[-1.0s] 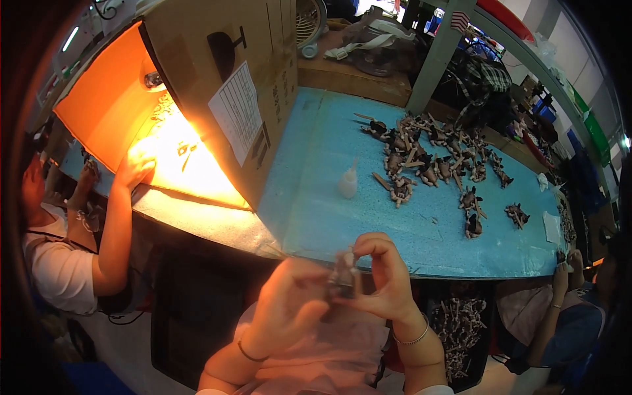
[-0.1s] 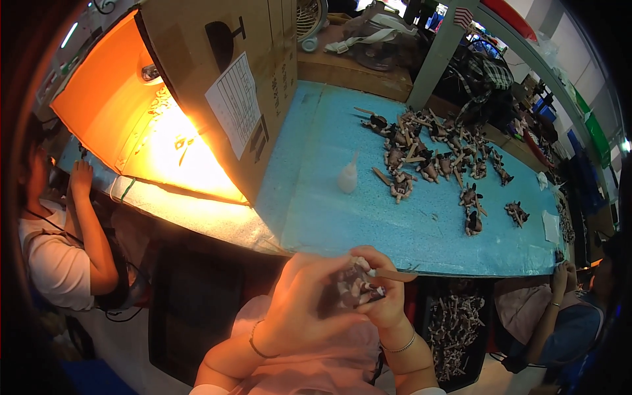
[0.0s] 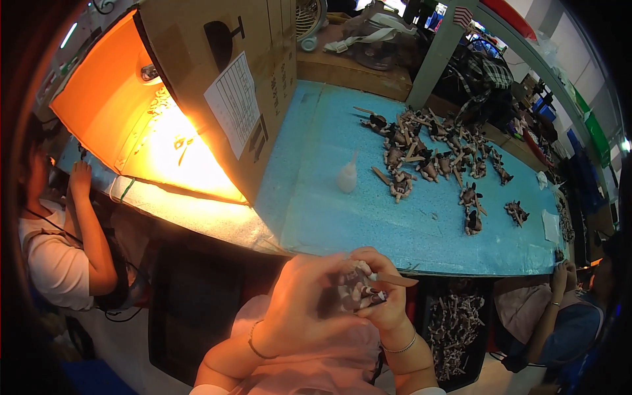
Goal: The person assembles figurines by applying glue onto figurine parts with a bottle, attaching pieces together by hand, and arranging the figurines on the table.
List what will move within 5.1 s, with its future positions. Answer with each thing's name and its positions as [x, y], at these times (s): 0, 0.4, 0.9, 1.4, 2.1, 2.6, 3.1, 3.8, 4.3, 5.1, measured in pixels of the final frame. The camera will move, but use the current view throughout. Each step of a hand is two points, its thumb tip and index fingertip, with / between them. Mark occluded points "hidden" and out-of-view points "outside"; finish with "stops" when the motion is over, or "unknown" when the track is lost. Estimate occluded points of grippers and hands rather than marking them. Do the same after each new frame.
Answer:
brown and beige figurine: [357, 287] [363, 288] [362, 310] [440, 312] hidden hidden hidden hidden hidden hidden
brown and beige figurine: [399, 184] [399, 184] [399, 184] [399, 184] [399, 226] [328, 234] [305, 238] [330, 256] [328, 258] [321, 256]
white plastic glue bottle: [347, 178] [347, 178] [347, 178] [347, 178] [347, 178] [347, 178] [409, 225] [440, 305] [435, 308] [446, 310]
left hand: [362, 321]/[344, 254] [360, 322]/[346, 263] [353, 324]/[366, 291] [411, 306]/[433, 280] [388, 238]/[396, 212] [329, 245]/[330, 225] [307, 252]/[295, 224] [325, 267]/[310, 255] [320, 270]/[307, 257] [316, 270]/[300, 247]
right hand: [348, 314]/[352, 256] [357, 315]/[365, 267] [367, 320]/[378, 304] [433, 320]/[453, 297] [449, 256]/[465, 235] [344, 191]/[357, 165] [401, 236]/[409, 221] [416, 341]/[443, 292] [403, 334]/[430, 296] [427, 353]/[446, 295]

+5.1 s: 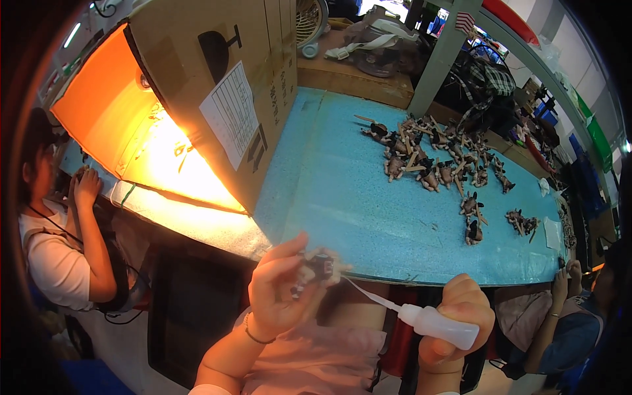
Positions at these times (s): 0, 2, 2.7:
brown and beige figurine: [319, 269] [307, 274] [257, 290]
white plastic glue bottle: [441, 327] [432, 310] [359, 182]
left hand: [314, 281]/[298, 260] [311, 288]/[285, 249] [275, 297]/[236, 278]
right hand: [422, 368]/[443, 310] [430, 349]/[444, 295] [355, 187]/[361, 175]

